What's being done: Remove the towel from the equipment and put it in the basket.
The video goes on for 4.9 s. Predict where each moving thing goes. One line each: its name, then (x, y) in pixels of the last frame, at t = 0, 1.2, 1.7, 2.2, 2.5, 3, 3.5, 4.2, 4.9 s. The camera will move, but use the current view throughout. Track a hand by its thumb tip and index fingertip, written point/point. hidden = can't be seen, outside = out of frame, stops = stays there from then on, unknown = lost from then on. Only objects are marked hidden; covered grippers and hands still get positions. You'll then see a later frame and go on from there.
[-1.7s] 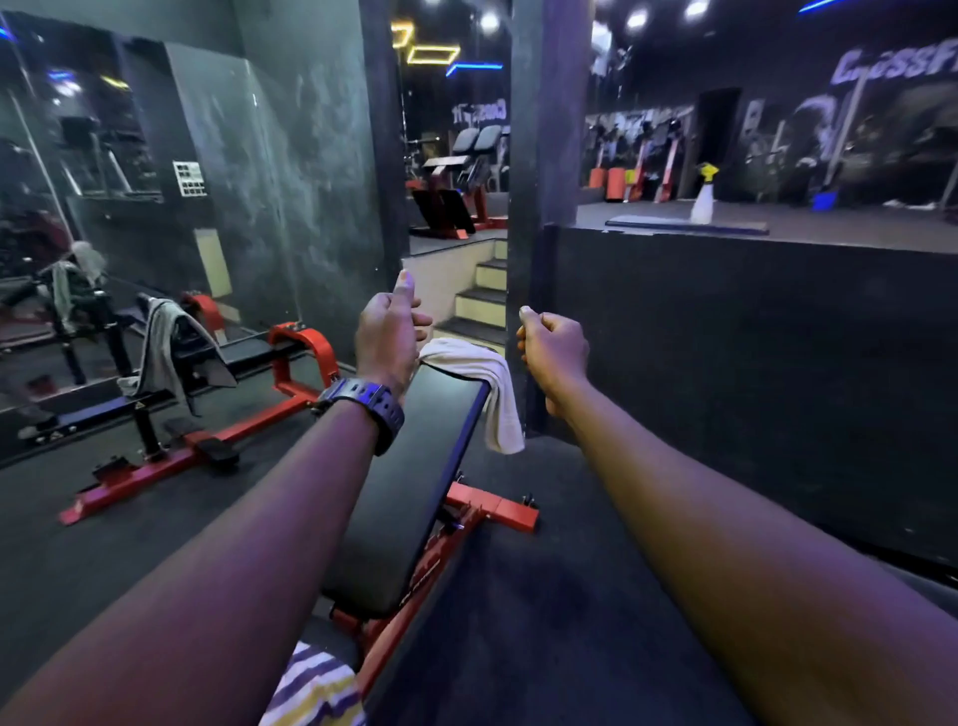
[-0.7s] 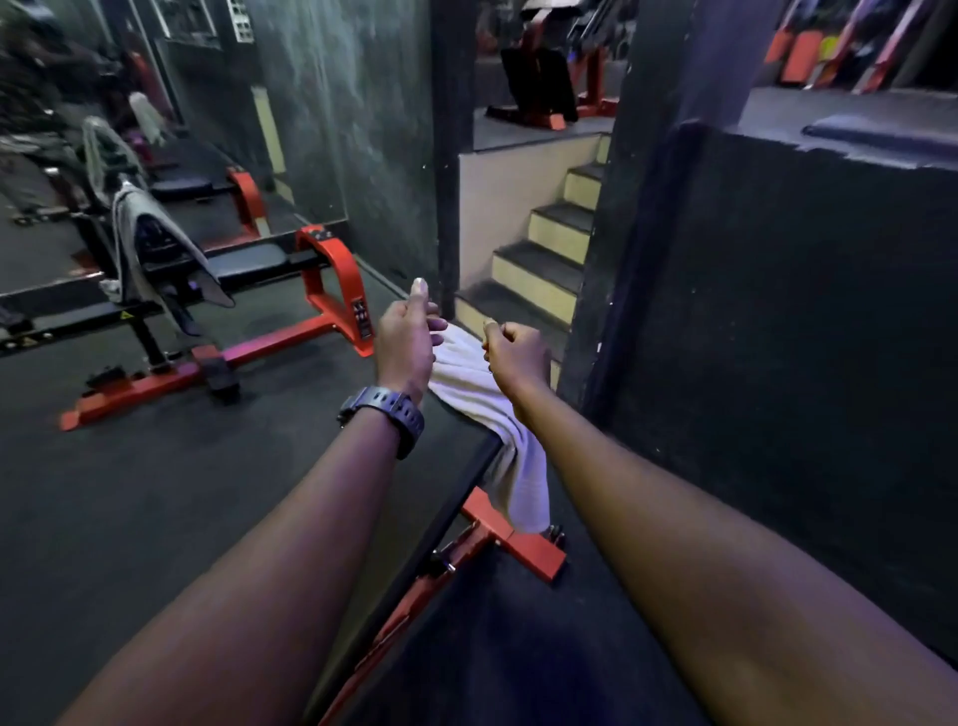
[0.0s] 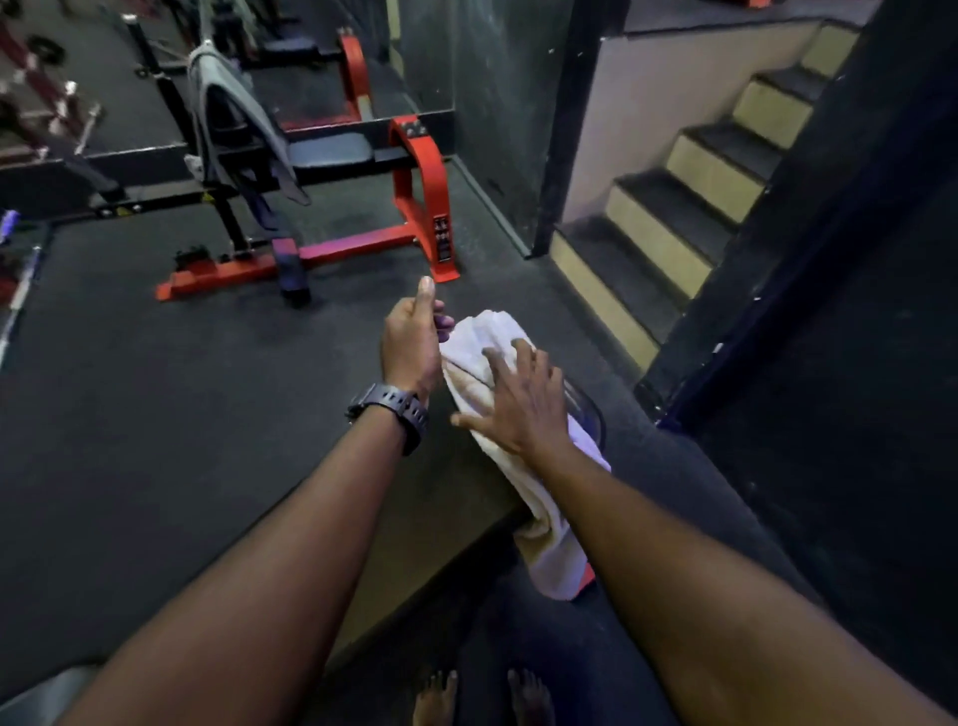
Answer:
white towel: (512, 427) outside outside outside outside outside hidden hidden hidden
right hand: (467, 414)/(491, 366) outside outside outside outside outside unknown

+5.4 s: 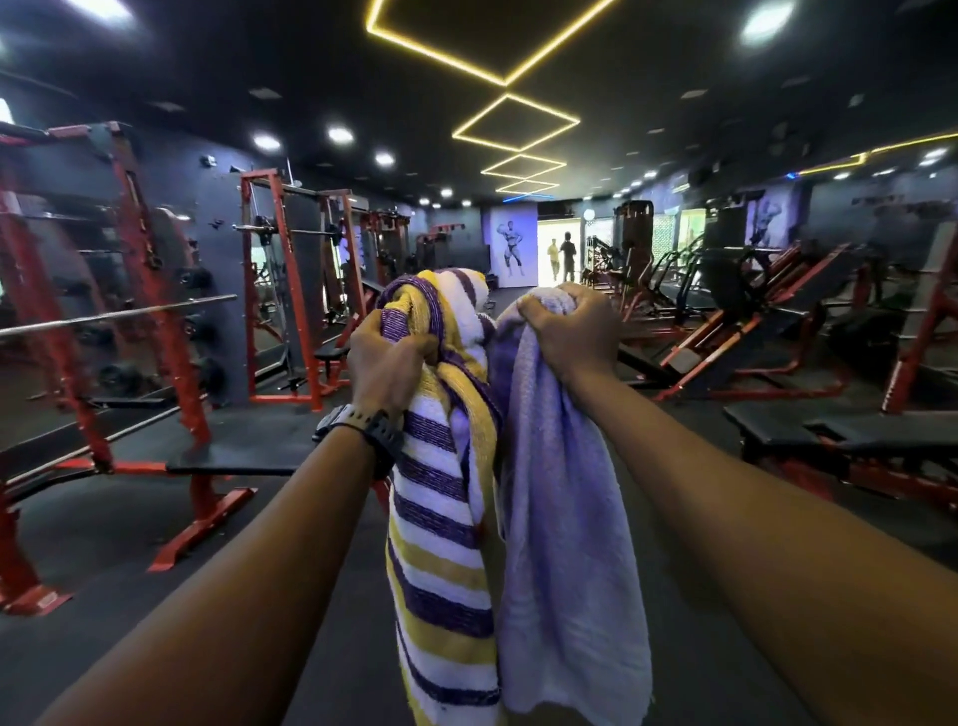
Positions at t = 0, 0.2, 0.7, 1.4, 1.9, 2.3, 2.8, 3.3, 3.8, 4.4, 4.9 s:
white towel: (569, 509) (528, 421) (487, 339) (455, 320) (441, 338) (447, 377) (457, 451) (466, 497) (465, 496) (451, 400) hidden
purple, yellow and white striped towel: (440, 494) (453, 436) (459, 363) (439, 336) (429, 348) (435, 387) (441, 454) (443, 499) (443, 496) (439, 398) hidden
left hand: (437, 343)/(416, 327) (446, 330)/(437, 317) (456, 310)/(453, 301) (437, 307)/(435, 300) (430, 327)/(426, 326) (437, 372)/(434, 376) (443, 440)/(440, 444) (453, 486)/(443, 486) (456, 482)/(447, 487) (474, 355)/(473, 361) (501, 275)/(503, 285)
right hand: (521, 298)/(540, 321) (507, 293)/(520, 310) (487, 284)/(496, 295) (452, 292)/(458, 299) (441, 321)/(443, 326) (446, 368)/(449, 374) (450, 439)/(452, 443) (456, 484)/(462, 485) (457, 481)/(465, 482) (483, 368)/(477, 369) (511, 283)/(503, 291)

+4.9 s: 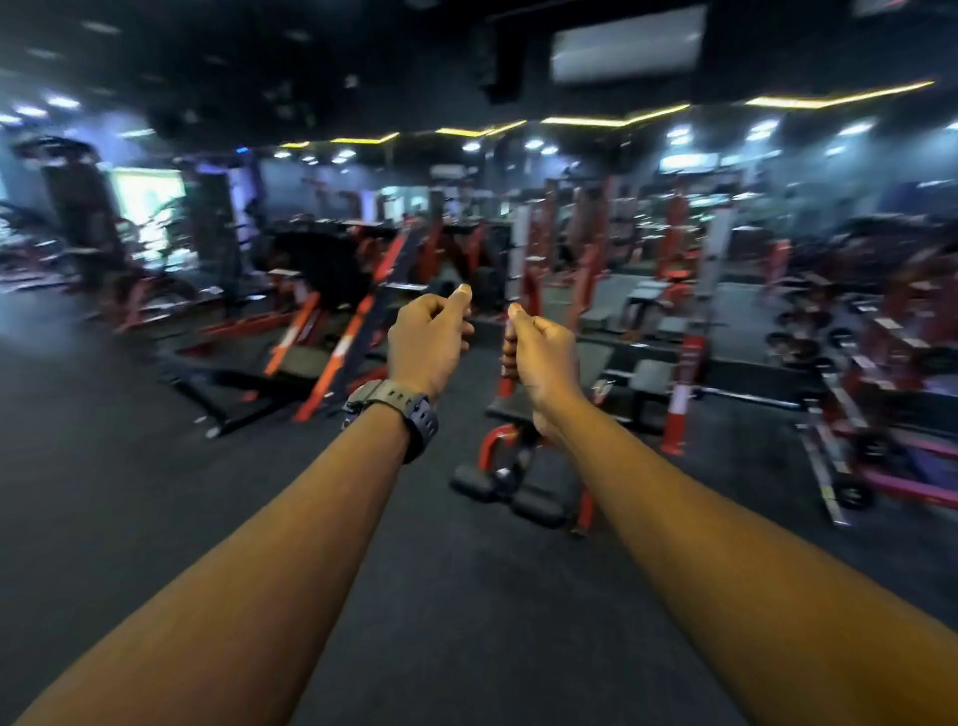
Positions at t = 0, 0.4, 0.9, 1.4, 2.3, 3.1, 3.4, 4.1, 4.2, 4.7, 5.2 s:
left hand: (463, 286)/(472, 321) outside outside outside outside outside outside outside outside outside outside
right hand: (513, 310)/(505, 344) outside unknown

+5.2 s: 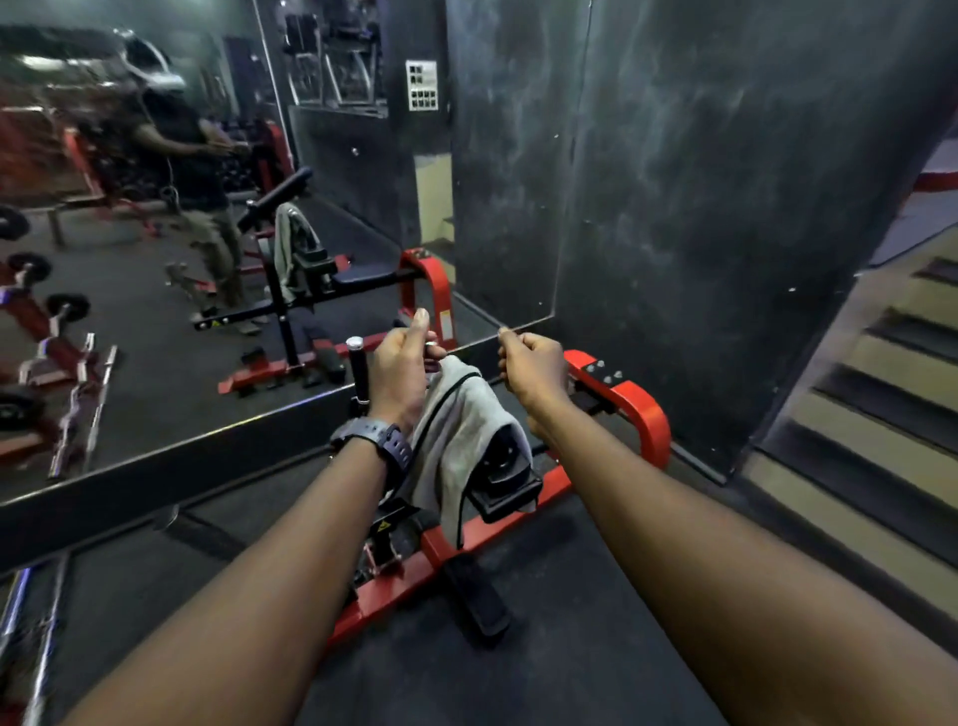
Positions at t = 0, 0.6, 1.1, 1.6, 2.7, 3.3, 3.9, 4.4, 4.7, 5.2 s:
grey towel with black trim: (457, 437) (457, 437) (458, 448) (439, 413) (94, 421) hidden hidden hidden hidden hidden
left hand: (419, 312)/(434, 340) (431, 310)/(445, 322) (435, 321)/(447, 334) (414, 282)/(426, 302) unknown
right hand: (496, 327)/(491, 360) (469, 334)/(475, 352) (452, 360)/(459, 363) (440, 321)/(444, 318) outside unknown

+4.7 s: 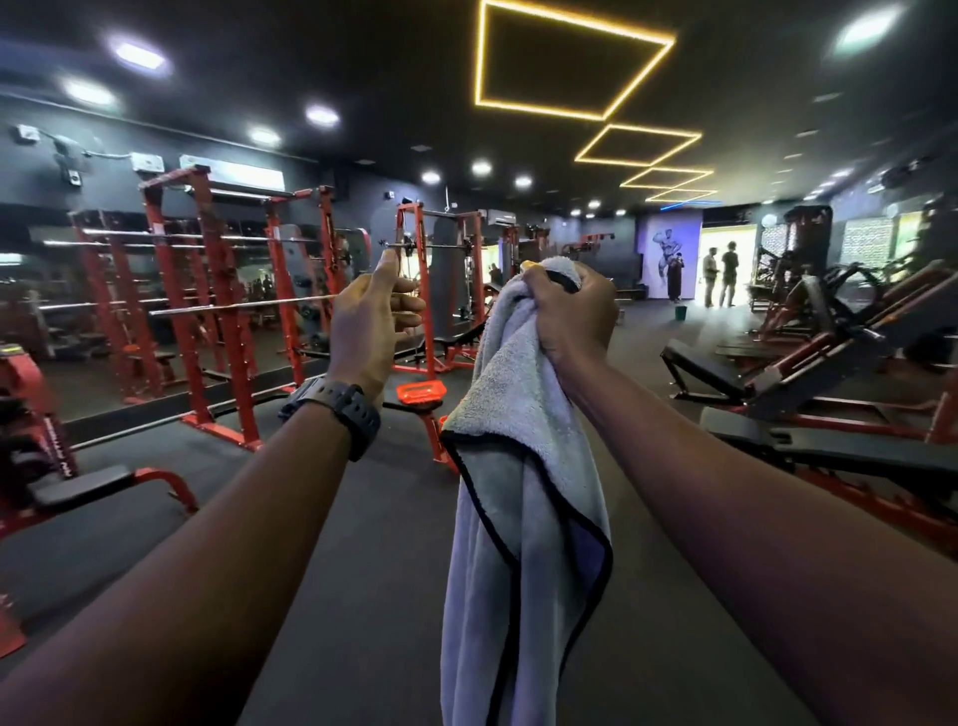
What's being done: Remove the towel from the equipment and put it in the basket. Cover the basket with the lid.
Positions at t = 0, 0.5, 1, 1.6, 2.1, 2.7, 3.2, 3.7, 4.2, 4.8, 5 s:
grey towel with black trim: (521, 494) (474, 369) (441, 342) (433, 328) (437, 322) (441, 318) (457, 340) (464, 400) (469, 434) (465, 420) (463, 420)
left hand: (390, 257)/(415, 291) (394, 272)/(408, 290) (406, 272)/(414, 284) (410, 281)/(416, 290) (426, 285)/(431, 293) (439, 290)/(444, 297) (456, 320)/(458, 327) (468, 386)/(471, 390) (470, 424)/(474, 426) (465, 405)/(467, 409) (453, 382)/(454, 385)
right hand: (524, 267)/(527, 274) (466, 272)/(469, 276) (447, 274)/(449, 277) (436, 281)/(437, 284) (445, 285)/(446, 288) (451, 292)/(452, 295) (463, 324)/(466, 329) (467, 392)/(470, 394) (471, 426)/(475, 427) (467, 414)/(471, 415) (458, 394)/(460, 397)

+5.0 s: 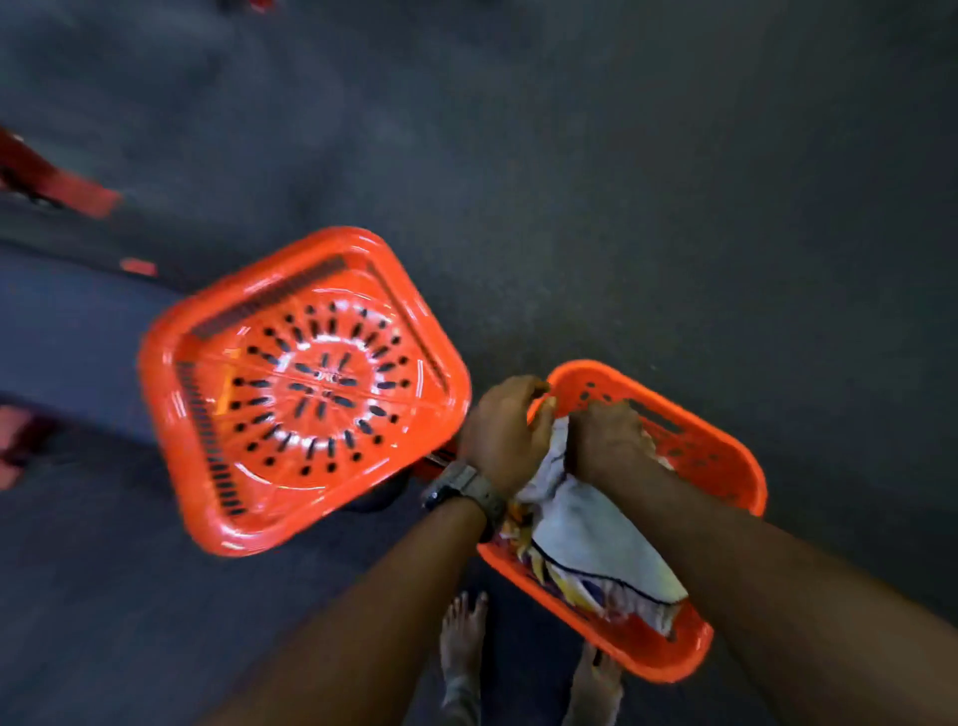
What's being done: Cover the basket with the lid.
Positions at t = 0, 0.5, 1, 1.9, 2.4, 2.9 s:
orange perforated basket lid: (310, 389) (325, 384) (417, 371) (714, 495) (625, 499) (589, 492)
left hand: (535, 398)/(532, 391) (413, 463)/(414, 416) (539, 531)/(566, 458) outside unknown
right hand: (557, 420)/(560, 414) (461, 378)/(453, 357) (640, 399)/(630, 378) outside (705, 378)/(713, 376) (613, 396)/(643, 390)

